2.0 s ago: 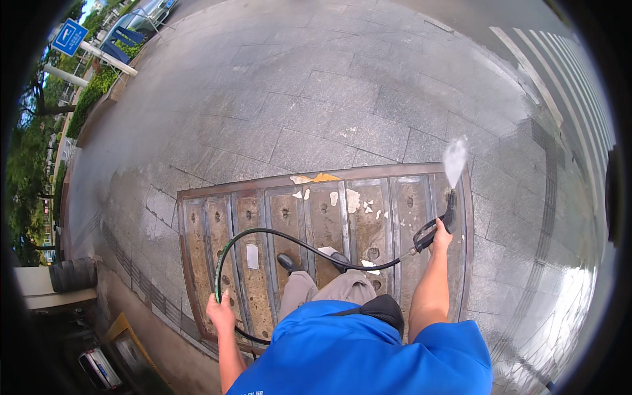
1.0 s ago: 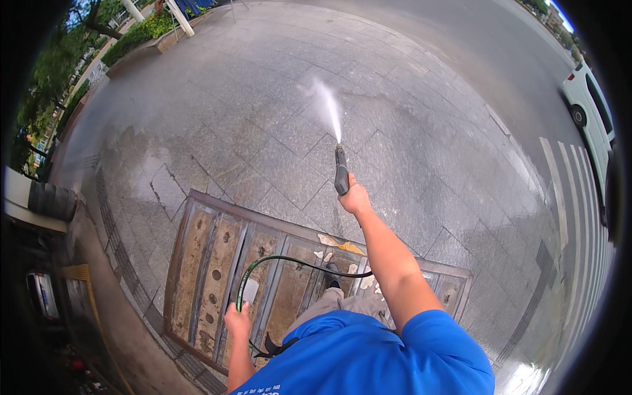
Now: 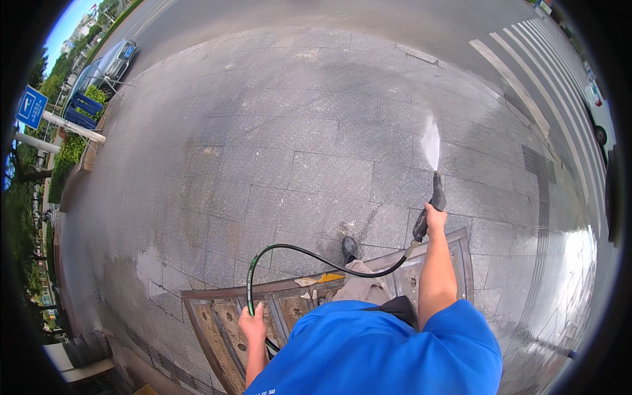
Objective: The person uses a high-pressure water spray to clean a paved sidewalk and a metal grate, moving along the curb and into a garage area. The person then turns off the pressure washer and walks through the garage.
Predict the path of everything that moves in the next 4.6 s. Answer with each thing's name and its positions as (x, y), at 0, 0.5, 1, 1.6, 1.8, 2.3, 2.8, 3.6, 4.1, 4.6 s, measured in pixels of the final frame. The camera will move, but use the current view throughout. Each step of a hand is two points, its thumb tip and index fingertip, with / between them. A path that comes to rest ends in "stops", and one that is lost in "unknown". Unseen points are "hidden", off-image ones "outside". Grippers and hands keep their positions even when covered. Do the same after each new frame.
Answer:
black pressure washer spray gun: (437, 199) (465, 170) (411, 124) (364, 103) (346, 103) (301, 138) (271, 126) (205, 108) (262, 58) (271, 48)
black and green pressure hose: (294, 248) (320, 187) (285, 167) (269, 148) (265, 155) (257, 181) (240, 191) (210, 172) (221, 131) (221, 111)
left hand: (260, 305)/(258, 314) (267, 249)/(260, 260) (241, 215)/(234, 225) (235, 196)/(230, 205) (245, 198)/(241, 207) (248, 214)/(245, 226) (243, 223)/(243, 236) (210, 215)/(214, 228) (203, 172)/(210, 187) (192, 144)/(198, 157)
right hand: (426, 204)/(429, 207) (453, 171)/(455, 173) (400, 130)/(403, 133) (358, 113)/(362, 103) (344, 115)/(349, 99) (312, 147)/(303, 127) (279, 138)/(275, 119) (212, 113)/(209, 101) (260, 63)/(266, 56) (267, 54)/(274, 49)

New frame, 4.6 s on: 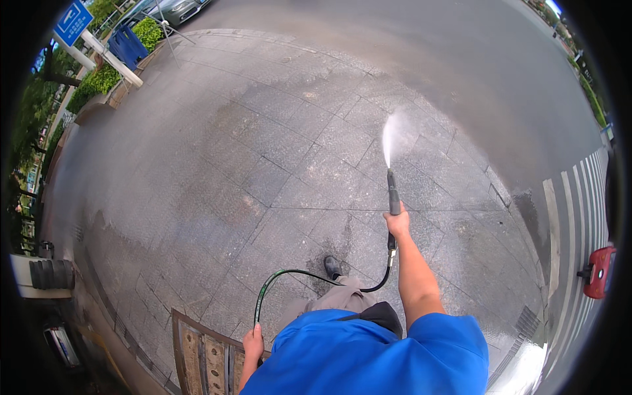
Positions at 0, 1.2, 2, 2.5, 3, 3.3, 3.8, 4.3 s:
black pressure washer spray gun: (394, 202) outside outside outside outside outside outside (271, 310)
black and green pressure hose: (297, 272) (283, 371) outside outside outside outside (236, 381) (218, 312)
left hand: (257, 324)/(260, 337) (245, 360)/(240, 361) outside outside outside outside (208, 381)/(207, 380) (202, 330)/(203, 329)
right hand: (386, 214)/(396, 203) outside outside outside outside outside outside (269, 328)/(276, 312)

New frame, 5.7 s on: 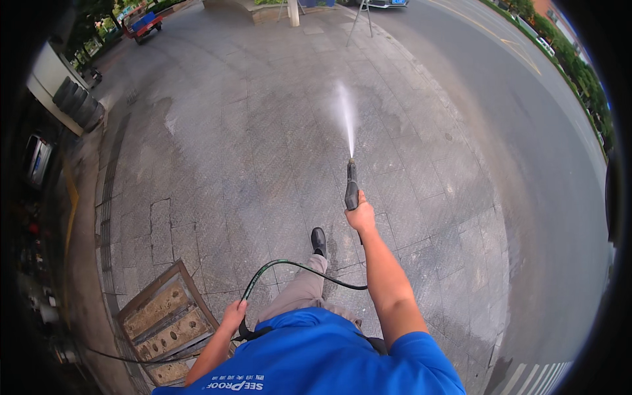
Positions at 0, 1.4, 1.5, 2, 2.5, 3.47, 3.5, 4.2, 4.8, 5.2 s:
black pressure washer spray gun: (352, 194) (397, 84) (394, 79) (410, 82) (436, 130) (319, 112) (315, 112) (291, 69) (289, 52) (301, 34)
black and green pressure hose: (284, 262) (322, 107) (320, 102) (336, 91) (338, 105) (296, 123) (295, 124) (268, 98) (262, 69) (256, 58)
left hand: (245, 301)/(246, 306) (282, 132)/(281, 141) (281, 125)/(281, 134) (288, 104)/(289, 112) (294, 108)/(293, 117) (284, 133)/(283, 143) (284, 134)/(282, 144) (253, 116)/(253, 125) (239, 81)/(238, 88) (231, 70)/(230, 76)
right hand: (350, 211)/(364, 191) (390, 88)/(398, 86) (390, 83)/(398, 82) (403, 83)/(411, 85) (427, 128)/(439, 134) (335, 113)/(325, 106) (331, 112)/(319, 105) (294, 75)/(296, 67) (292, 56)/(295, 50) (299, 37)/(306, 35)

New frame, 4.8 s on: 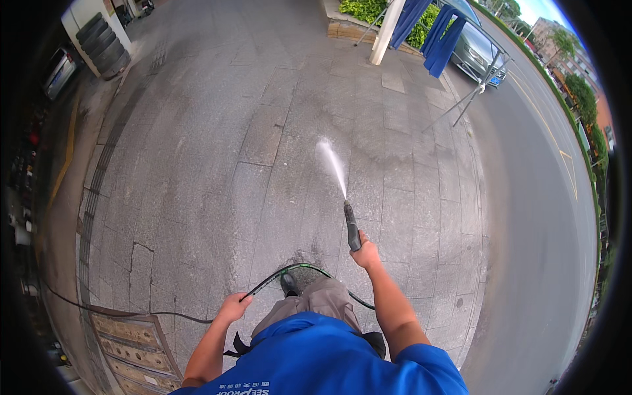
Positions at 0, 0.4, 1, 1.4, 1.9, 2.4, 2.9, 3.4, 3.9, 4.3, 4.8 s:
black pressure washer spray gun: (353, 233) (389, 180) (393, 119) (392, 112) (392, 101) (409, 99) (423, 122) (427, 139) (413, 160) (385, 155) (254, 117)
black and green pressure hose: (297, 266) (297, 209) (315, 131) (316, 120) (315, 101) (332, 95) (338, 113) (340, 130) (310, 131) (261, 135) (170, 156)
left hand: (252, 297)/(249, 299) (245, 250)/(242, 254) (256, 162)/(252, 170) (259, 133)/(257, 141) (259, 99)/(257, 107) (274, 93)/(272, 101) (279, 105)/(275, 114) (276, 119)/(269, 127) (249, 130)/(245, 140) (202, 147)/(203, 158) (147, 175)/(151, 183)
right hand: (354, 252)/(365, 232) (384, 189)/(395, 184) (387, 122)/(396, 122) (384, 115)/(396, 115) (383, 101)/(396, 105) (400, 98)/(412, 103) (414, 120)/(423, 125) (420, 136)/(429, 143) (402, 158)/(414, 163) (371, 156)/(379, 160) (248, 126)/(260, 117)

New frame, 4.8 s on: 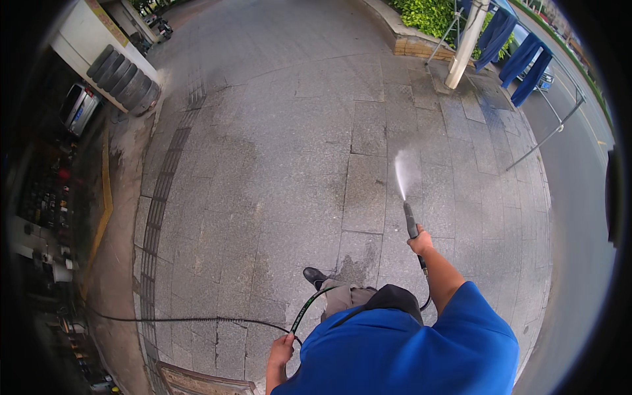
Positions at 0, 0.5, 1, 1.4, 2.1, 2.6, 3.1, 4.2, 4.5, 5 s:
black pressure washer spray gun: (412, 226) (261, 198) (224, 259) (253, 309) (279, 389) (295, 384) (328, 390) outside outside (488, 394)
black and green pressure hose: (312, 299) (231, 301) (191, 292) (194, 293) (222, 319) (225, 318) (231, 315) (351, 336) (409, 344) (446, 354)
left hand: (292, 335)/(297, 340) (214, 338)/(223, 345) (167, 308)/(172, 314) (167, 286)/(169, 292) (191, 296)/(190, 298) (186, 292)/(186, 296) (184, 292)/(184, 296) (328, 307)/(318, 308) (382, 320)/(372, 322) (412, 362)/(403, 364)
right hand: (409, 242)/(417, 225) (269, 209)/(269, 192) (230, 271)/(229, 253) (248, 325)/(257, 313) (266, 388)/(277, 391) (280, 383)/(300, 388) (315, 384)/(332, 391) outside outside (486, 391)/(482, 394)

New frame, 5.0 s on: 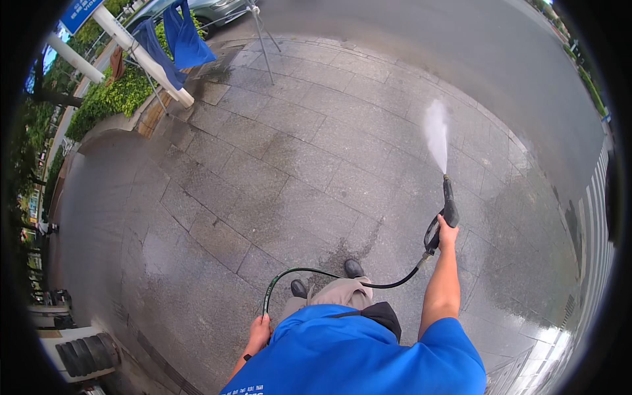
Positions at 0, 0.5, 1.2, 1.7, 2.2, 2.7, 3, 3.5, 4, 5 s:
black pressure washer spray gun: (449, 212) (321, 203) (213, 201) (178, 178) (153, 160) (141, 147) (143, 137) (152, 120) (157, 113) (176, 108)
black and green pressure hose: (308, 270) (267, 302) (210, 298) (176, 277) (146, 243) (129, 222) (124, 205) (124, 180) (129, 175) (138, 170)
left hand: (267, 313)/(270, 319) (271, 344)/(276, 349) (224, 342)/(232, 345) (186, 322)/(194, 325) (148, 287)/(153, 289) (123, 260)/(127, 262) (115, 241)/(118, 244) (112, 214)/(114, 217) (116, 210)/(119, 213) (121, 205)/(124, 208)
right hand: (439, 216)/(441, 221) (323, 220)/(324, 206) (219, 214)/(216, 192) (178, 190)/(183, 179) (152, 169)/(156, 165) (140, 154)/(144, 152) (141, 144)/(146, 140) (149, 125)/(154, 121) (154, 119)/(159, 116) (172, 114)/(179, 109)

